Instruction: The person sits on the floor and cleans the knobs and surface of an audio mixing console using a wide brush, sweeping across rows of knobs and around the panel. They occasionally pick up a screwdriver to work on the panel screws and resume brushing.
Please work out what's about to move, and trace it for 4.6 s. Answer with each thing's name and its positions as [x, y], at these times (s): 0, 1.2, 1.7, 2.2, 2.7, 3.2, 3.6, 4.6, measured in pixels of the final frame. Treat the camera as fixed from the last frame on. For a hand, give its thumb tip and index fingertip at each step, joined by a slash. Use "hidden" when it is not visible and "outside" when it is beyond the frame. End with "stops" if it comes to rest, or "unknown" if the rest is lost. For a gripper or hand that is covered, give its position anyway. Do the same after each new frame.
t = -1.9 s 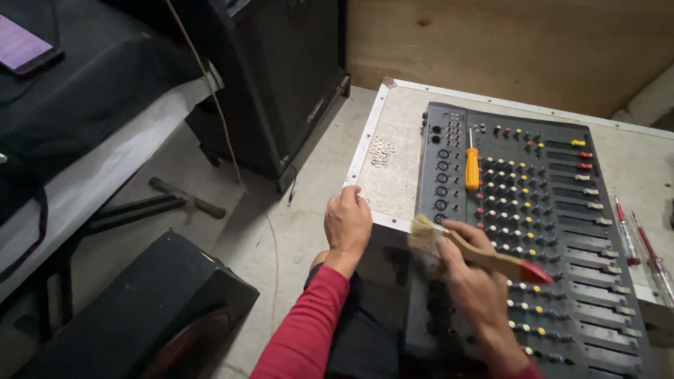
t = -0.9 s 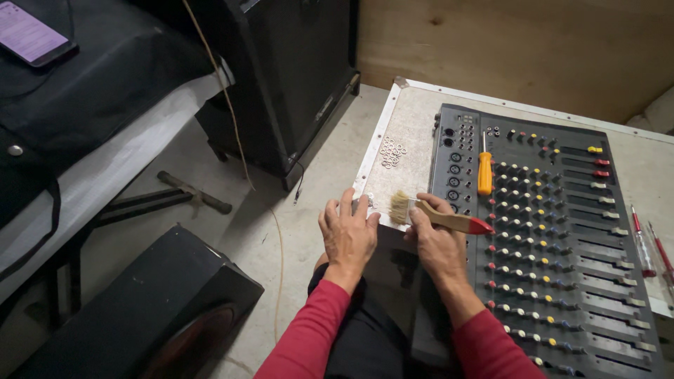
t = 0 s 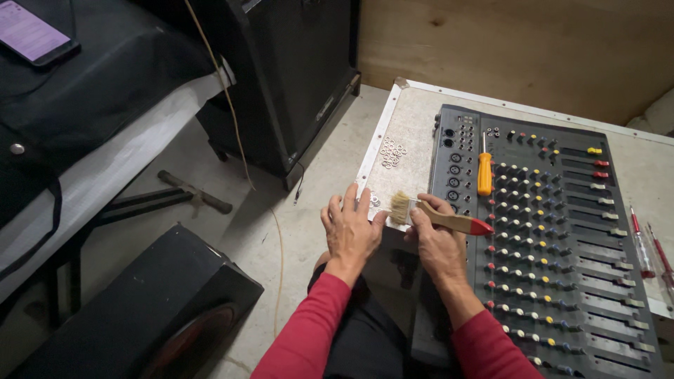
wide wooden paintbrush with red tip: [438, 218] [521, 236] [584, 240] [581, 219] [565, 193] [524, 199] [494, 212] [494, 212]
orange-handled screwdriver: [484, 169] [484, 169] [484, 169] [484, 169] [484, 169] [484, 169] [484, 169] [472, 157]
left hand: [384, 214]/[366, 190] [391, 230]/[377, 207] [414, 221]/[402, 194] [465, 212]/[454, 187] [455, 189]/[445, 170] [455, 175]/[442, 156] [455, 178]/[442, 149] [466, 194]/[456, 146]
right hand: [414, 210]/[418, 198] [494, 221]/[492, 208] [549, 220]/[541, 207] [551, 203]/[539, 194] [520, 190]/[531, 171] [495, 211]/[496, 186] [490, 191]/[489, 187] [473, 178]/[463, 173]

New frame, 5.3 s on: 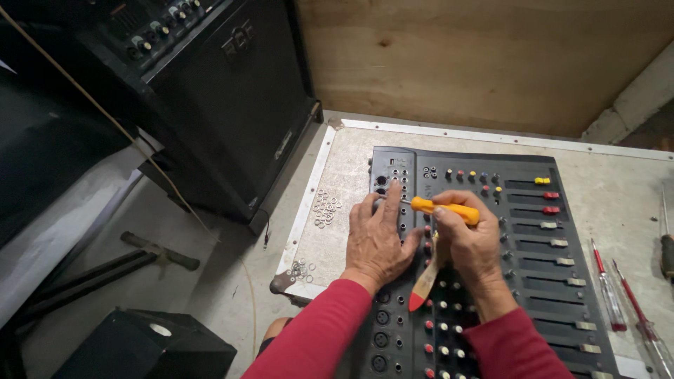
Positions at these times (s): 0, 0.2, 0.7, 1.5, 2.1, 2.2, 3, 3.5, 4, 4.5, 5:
orange-handled screwdriver: [437, 208] [440, 213] [440, 212] [433, 213] [433, 215] [433, 214] [434, 210] [435, 213] [435, 213] [444, 214] [549, 334]
left hand: [419, 233]/[394, 181] [417, 234]/[401, 182] [409, 223]/[390, 196] [408, 222]/[390, 195] [409, 223]/[390, 196] [410, 222]/[390, 195] [414, 225]/[388, 191] [413, 226]/[389, 192] [414, 226]/[388, 192] [416, 222]/[386, 185] [419, 217]/[391, 181]
right hand: [438, 208]/[436, 199] [423, 213]/[423, 201] [428, 210]/[428, 195] [423, 217]/[422, 196] [423, 216]/[423, 195] [423, 216]/[423, 196] [422, 214]/[423, 193] [422, 217]/[423, 196] [422, 217]/[421, 197] [433, 203]/[439, 184] [509, 271]/[519, 249]

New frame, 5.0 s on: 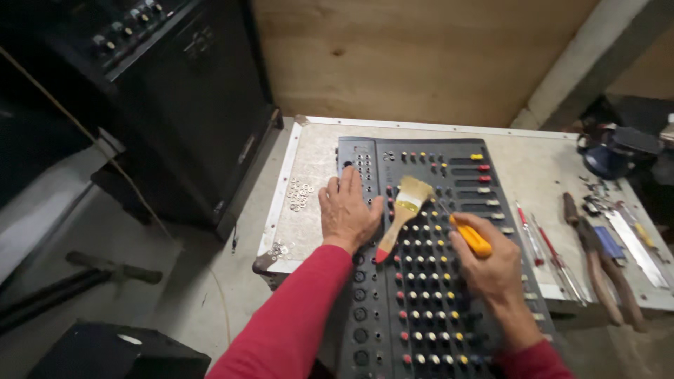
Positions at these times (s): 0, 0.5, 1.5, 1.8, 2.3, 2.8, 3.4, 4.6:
wide wooden paintbrush with red tip: [401, 216] [401, 216] [401, 216] [393, 221] [397, 217] [457, 333] [447, 334] [485, 343]
orange-handled screwdriver: [468, 233] [467, 282] hidden hidden [456, 270] stops
small metal washer: hidden hidden hidden hidden hidden hidden [380, 259] [389, 288]
left hand: [379, 200]/[353, 170] [382, 220]/[356, 191] [370, 246]/[370, 238] [373, 244]/[372, 240] [371, 245]/[373, 237] [381, 256]/[378, 249] [376, 259]/[375, 251] [385, 286]/[389, 289]
right hand: [454, 233]/[460, 215] [448, 279]/[456, 253] [422, 246]/[424, 225] [414, 229]/[395, 214] [412, 223]/[396, 209] [460, 299]/[470, 285] [449, 303]/[453, 286] [474, 305]/[480, 286]

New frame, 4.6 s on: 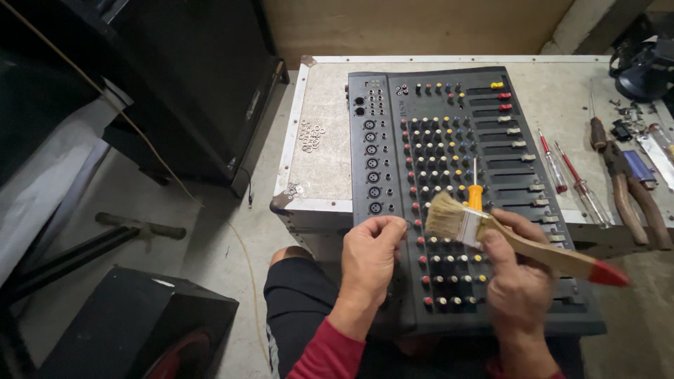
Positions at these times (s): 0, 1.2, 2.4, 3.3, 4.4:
wide wooden paintbrush with red tip: [511, 240] [492, 245] [499, 248] [503, 247] [497, 248]
right hand: [492, 234]/[499, 216] [480, 244]/[486, 222] [481, 237]/[482, 225] [486, 243]/[491, 224] [488, 242]/[495, 215]

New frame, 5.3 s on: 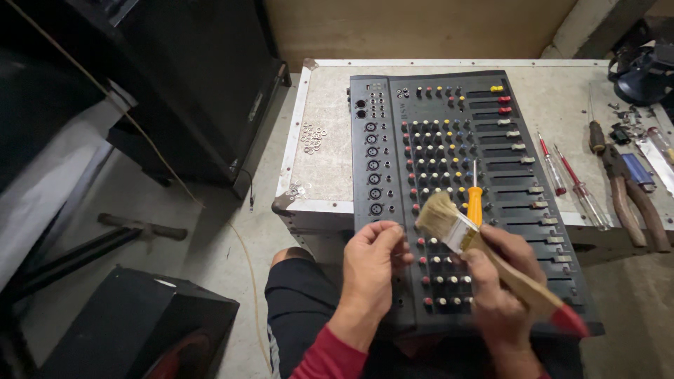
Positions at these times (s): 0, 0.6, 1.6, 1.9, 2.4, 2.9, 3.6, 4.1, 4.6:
wide wooden paintbrush with red tip: [491, 259] [491, 255] [493, 263] [494, 259] [490, 262] [488, 264] [488, 262] [502, 259] [527, 252]
small metal washer: [403, 231] [403, 232] [412, 240] [414, 239] [416, 239] hidden hidden [424, 245] [419, 242]
left hand: [396, 228]/[397, 228] [397, 230]/[397, 221] [405, 237]/[411, 239] [408, 240]/[416, 243] [411, 233]/[416, 233] [410, 234]/[405, 230] [407, 234]/[412, 239] [418, 243]/[421, 245] [416, 240]/[416, 237]
right hand: [475, 252]/[483, 233] [478, 248]/[477, 227] [481, 259]/[470, 240] [498, 259]/[482, 237] [484, 259]/[466, 243] [465, 259]/[456, 242] [446, 259]/[438, 244] [473, 256]/[462, 240] [505, 239]/[496, 223]

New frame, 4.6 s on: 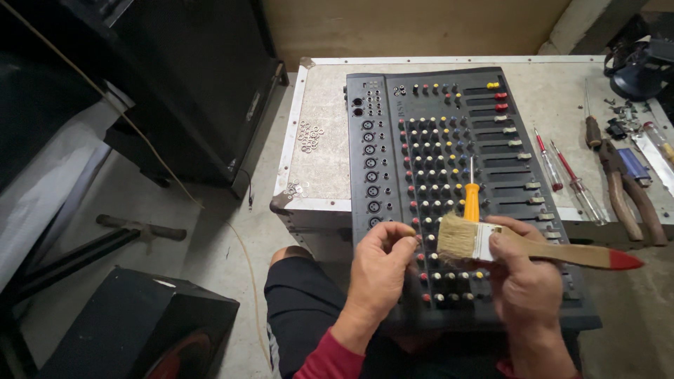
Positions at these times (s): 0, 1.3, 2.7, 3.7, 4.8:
wide wooden paintbrush with red tip: [524, 247] [499, 258] [499, 241] [504, 245] [494, 251]
left hand: [413, 237]/[414, 234] [406, 235]/[413, 239] [417, 244]/[425, 250] [407, 238]/[408, 240] [406, 236]/[401, 228]
right hand: [502, 235]/[493, 220] [464, 257]/[460, 241] [483, 239]/[483, 216] [484, 241]/[481, 232] [469, 246]/[463, 237]

